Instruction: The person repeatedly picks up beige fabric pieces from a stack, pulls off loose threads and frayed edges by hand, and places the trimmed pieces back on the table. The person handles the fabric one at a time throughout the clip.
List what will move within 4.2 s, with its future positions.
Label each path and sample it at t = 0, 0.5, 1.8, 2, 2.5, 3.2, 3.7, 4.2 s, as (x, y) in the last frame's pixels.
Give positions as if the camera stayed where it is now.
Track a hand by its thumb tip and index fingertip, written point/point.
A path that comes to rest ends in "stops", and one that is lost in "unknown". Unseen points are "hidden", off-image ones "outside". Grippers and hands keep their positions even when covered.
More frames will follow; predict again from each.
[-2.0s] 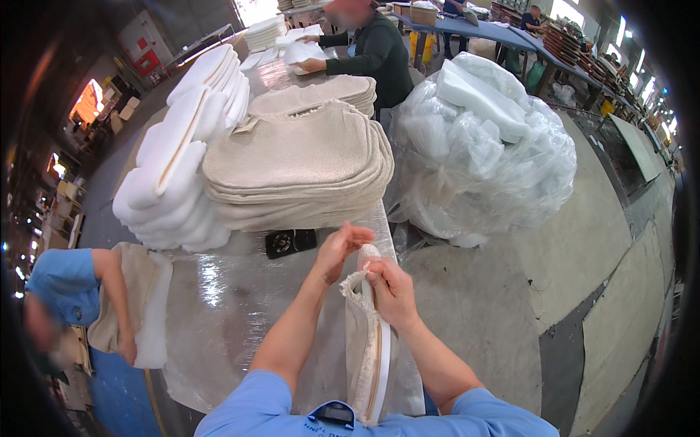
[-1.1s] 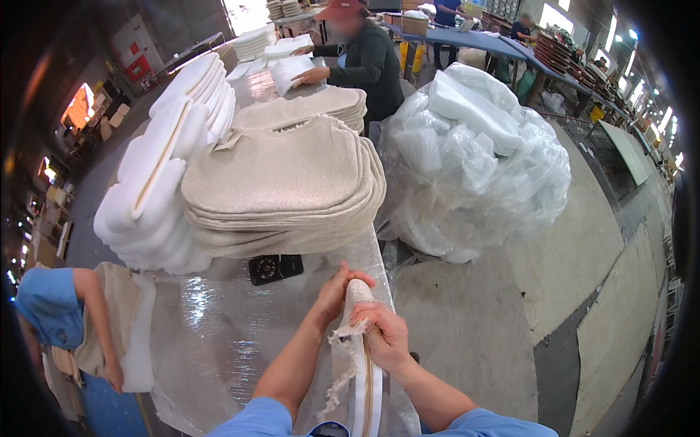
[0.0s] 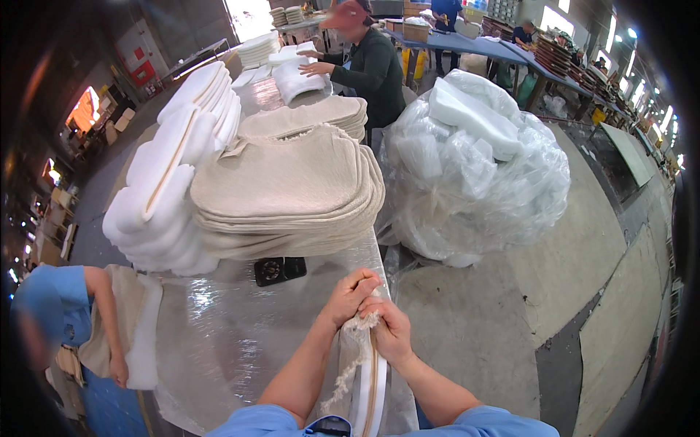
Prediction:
padded panel in beige fabric cover: (364, 374) (349, 362) (325, 330) (332, 330) (330, 330) (316, 337) (316, 340) (231, 246)
left hand: (375, 278)/(378, 283) (306, 269)/(312, 276) (288, 400)/(287, 386) (297, 404)/(298, 391) (300, 401)/(292, 377) (318, 407)/(295, 384) (321, 406)/(301, 389) (135, 356)/(143, 327)
right hand: (369, 315)/(364, 315) (408, 390)/(411, 365) (369, 229)/(360, 241) (375, 230)/(365, 242) (377, 227)/(368, 237) (333, 220)/(332, 227) (344, 224)/(348, 227) (341, 266)/(338, 254)

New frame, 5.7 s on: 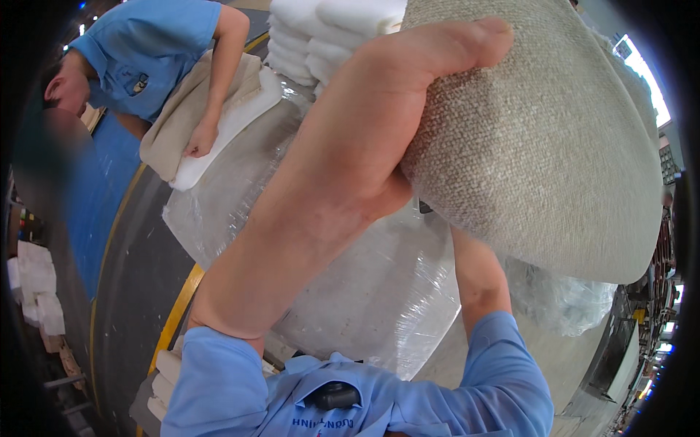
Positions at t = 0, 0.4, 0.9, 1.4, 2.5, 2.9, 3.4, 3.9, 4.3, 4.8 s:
padded panel in beige fabric cover: (536, 147) (564, 167) (640, 158) (518, 155) (406, 320) (437, 336) (439, 326) (445, 334) (447, 325) (451, 332)
black smartphone with ring emblem: (425, 205) (430, 205) hidden hidden (431, 174) stops
left hand: (506, 21)/(533, 41) (506, 16)/(535, 47) (498, 5)/(528, 23) (323, 135)/(336, 112) (346, 367)/(357, 323) (467, 287)/(470, 255) (497, 255)/(500, 249) (486, 258)/(486, 264) (485, 255)/(485, 258) (489, 256)/(489, 258)
right hand: (431, 168)/(437, 158) (435, 167)/(440, 159) (438, 169)/(444, 163) (432, 188)/(435, 182) (482, 269)/(487, 248) (498, 282)/(490, 277) (495, 268)/(485, 272) (474, 290)/(472, 294) (510, 248)/(496, 247) (498, 251)/(493, 248)

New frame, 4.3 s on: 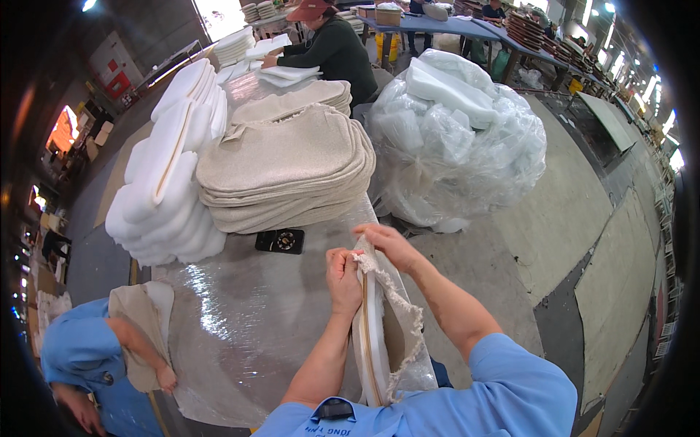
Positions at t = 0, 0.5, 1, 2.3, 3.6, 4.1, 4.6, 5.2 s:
padded panel in beige fabric cover: (380, 326) (380, 320) (356, 338) (356, 398) (357, 429) stops
black rounded plastic device: (335, 411) (335, 411) (335, 411) (335, 411) (335, 411) (335, 411) (348, 372) (368, 307)
left hand: (353, 254)/(360, 254) (352, 254)/(358, 253) (317, 406)/(320, 388) (261, 259)/(256, 267) (363, 421)/(368, 412) outside outside/(363, 429) (375, 436)/(321, 378)
right hand: (367, 227)/(360, 238) (368, 236)/(366, 237) (387, 212)/(381, 213) (419, 354)/(409, 352) (444, 358)/(439, 355) (441, 404)/(431, 400) outside (421, 381)/(409, 377)

